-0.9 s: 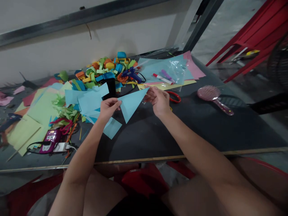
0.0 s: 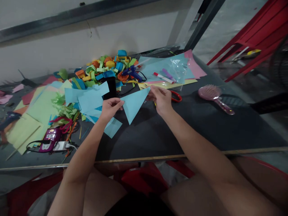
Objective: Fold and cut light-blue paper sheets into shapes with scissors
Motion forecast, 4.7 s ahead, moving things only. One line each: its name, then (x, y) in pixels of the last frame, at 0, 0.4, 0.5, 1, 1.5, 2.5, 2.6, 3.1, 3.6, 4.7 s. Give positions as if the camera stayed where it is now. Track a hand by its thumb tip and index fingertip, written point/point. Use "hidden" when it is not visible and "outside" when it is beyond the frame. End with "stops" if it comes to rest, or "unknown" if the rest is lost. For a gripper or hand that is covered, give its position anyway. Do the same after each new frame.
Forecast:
light-blue folded paper triangle: (133, 104) (131, 106) (131, 107) (130, 105) (131, 101) (133, 94) (132, 99) (129, 110) (129, 106) (132, 112)
left hand: (125, 102)/(122, 104) (125, 102)/(124, 101) (126, 103)/(125, 102) (124, 100)/(123, 101) (125, 100)/(124, 103) (130, 102)/(129, 106) (129, 101)/(127, 109) (128, 102)/(127, 107) (130, 103)/(129, 109) (131, 107)/(130, 107)
right hand: (149, 86)/(147, 90) (144, 91)/(143, 97) (142, 91)/(141, 98) (140, 93)/(139, 99) (133, 102)/(132, 103) (135, 99)/(134, 98) (136, 100)/(134, 101) (138, 108)/(127, 102) (134, 108)/(130, 102) (135, 115)/(129, 107)

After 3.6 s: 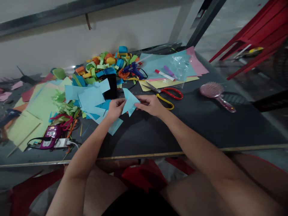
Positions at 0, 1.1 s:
light-blue folded paper triangle: (130, 103) (133, 109)
right hand: (135, 105)/(131, 99) (136, 112)/(130, 104)

